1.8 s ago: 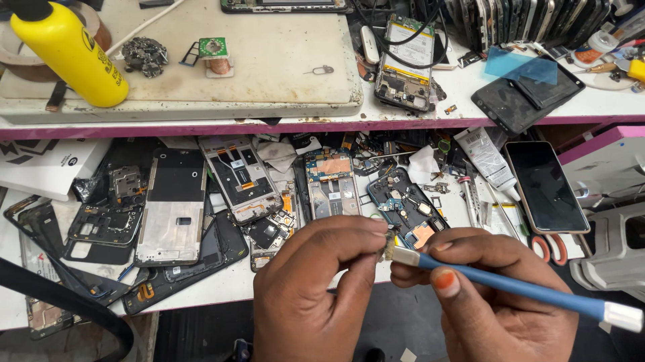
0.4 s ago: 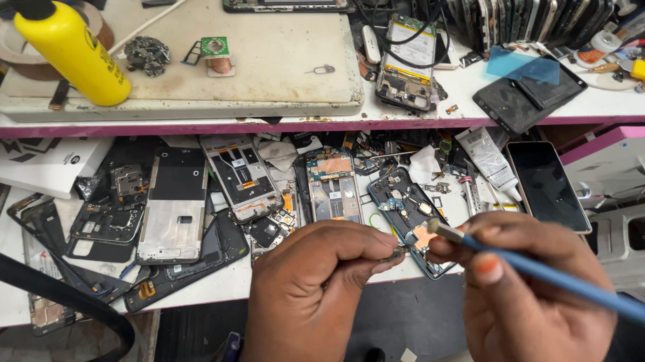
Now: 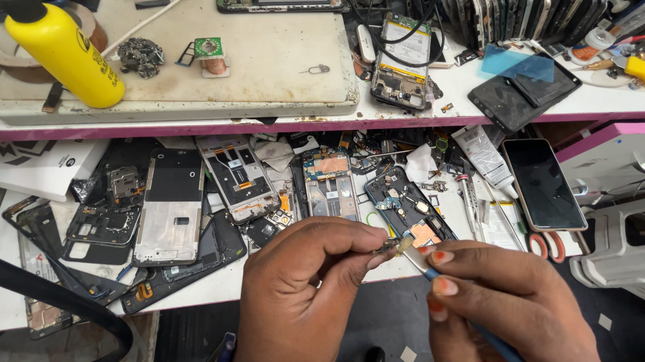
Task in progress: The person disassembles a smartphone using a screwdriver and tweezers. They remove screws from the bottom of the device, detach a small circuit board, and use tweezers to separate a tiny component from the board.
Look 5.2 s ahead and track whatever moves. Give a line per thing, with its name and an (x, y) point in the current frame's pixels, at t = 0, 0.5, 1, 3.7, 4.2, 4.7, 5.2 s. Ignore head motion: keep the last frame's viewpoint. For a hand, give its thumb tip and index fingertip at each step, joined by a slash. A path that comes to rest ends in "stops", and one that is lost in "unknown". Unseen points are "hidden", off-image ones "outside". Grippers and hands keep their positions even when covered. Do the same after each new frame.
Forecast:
blue-handled brush: (472, 320) (455, 325) (450, 324) (433, 175) stops
small circuit board: (389, 245) (385, 246) (387, 246) hidden hidden hidden (324, 229)
right hand: (436, 284)/(451, 276) (416, 297)/(425, 281) (413, 282)/(425, 280) (366, 287)/(370, 289) unknown

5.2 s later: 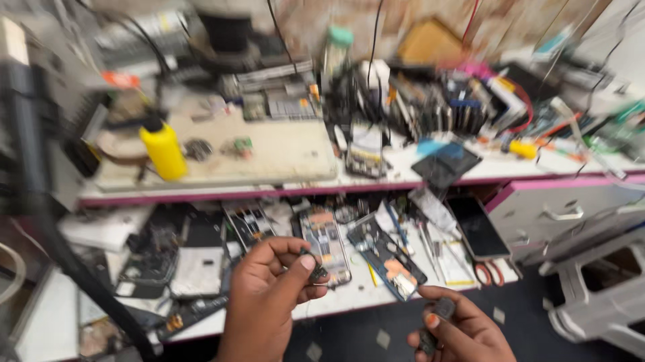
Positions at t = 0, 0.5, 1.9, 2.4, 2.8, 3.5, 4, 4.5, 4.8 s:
small circuit board: (316, 271) (365, 280) (380, 323) (451, 293) (444, 293) (436, 291) stops
small black plastic speaker cover: (435, 324) (444, 311) (437, 237) stops
opened silver smartphone frame with copper patch: (322, 244) (322, 244) (322, 244) (322, 246) (320, 243) (319, 247) (317, 243) (300, 238) (301, 239)
left hand: (308, 259)/(307, 249) (360, 273)/(360, 266) (345, 306)/(321, 286) (349, 308)/(303, 254) (337, 300)/(304, 259) (335, 303)/(302, 261) (322, 291)/(293, 253) (296, 289)/(274, 247) (299, 288)/(277, 252)
right hand: (439, 312)/(431, 287) (439, 288)/(428, 287) (387, 330)/(387, 321) (462, 290)/(453, 287) (456, 290)/(448, 289) (447, 287)/(440, 286) (443, 286)/(437, 286) stops

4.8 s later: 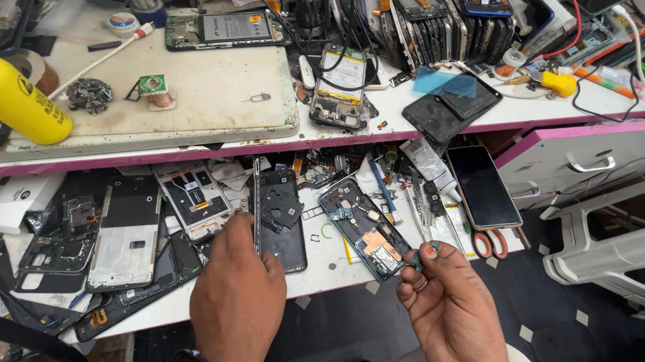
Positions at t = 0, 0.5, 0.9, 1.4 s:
small circuit board: (423, 255) (418, 251) (412, 252) (410, 250)
opened silver smartphone frame with copper patch: (257, 211) (272, 214) (320, 239) (378, 256)
left hand: (270, 256)/(242, 215) (276, 262)/(260, 232) (337, 286)/(332, 277) (386, 330)/(376, 301)
right hand: (435, 252)/(427, 250) (430, 249)/(421, 246) (427, 253)/(415, 256) (416, 256)/(411, 246)

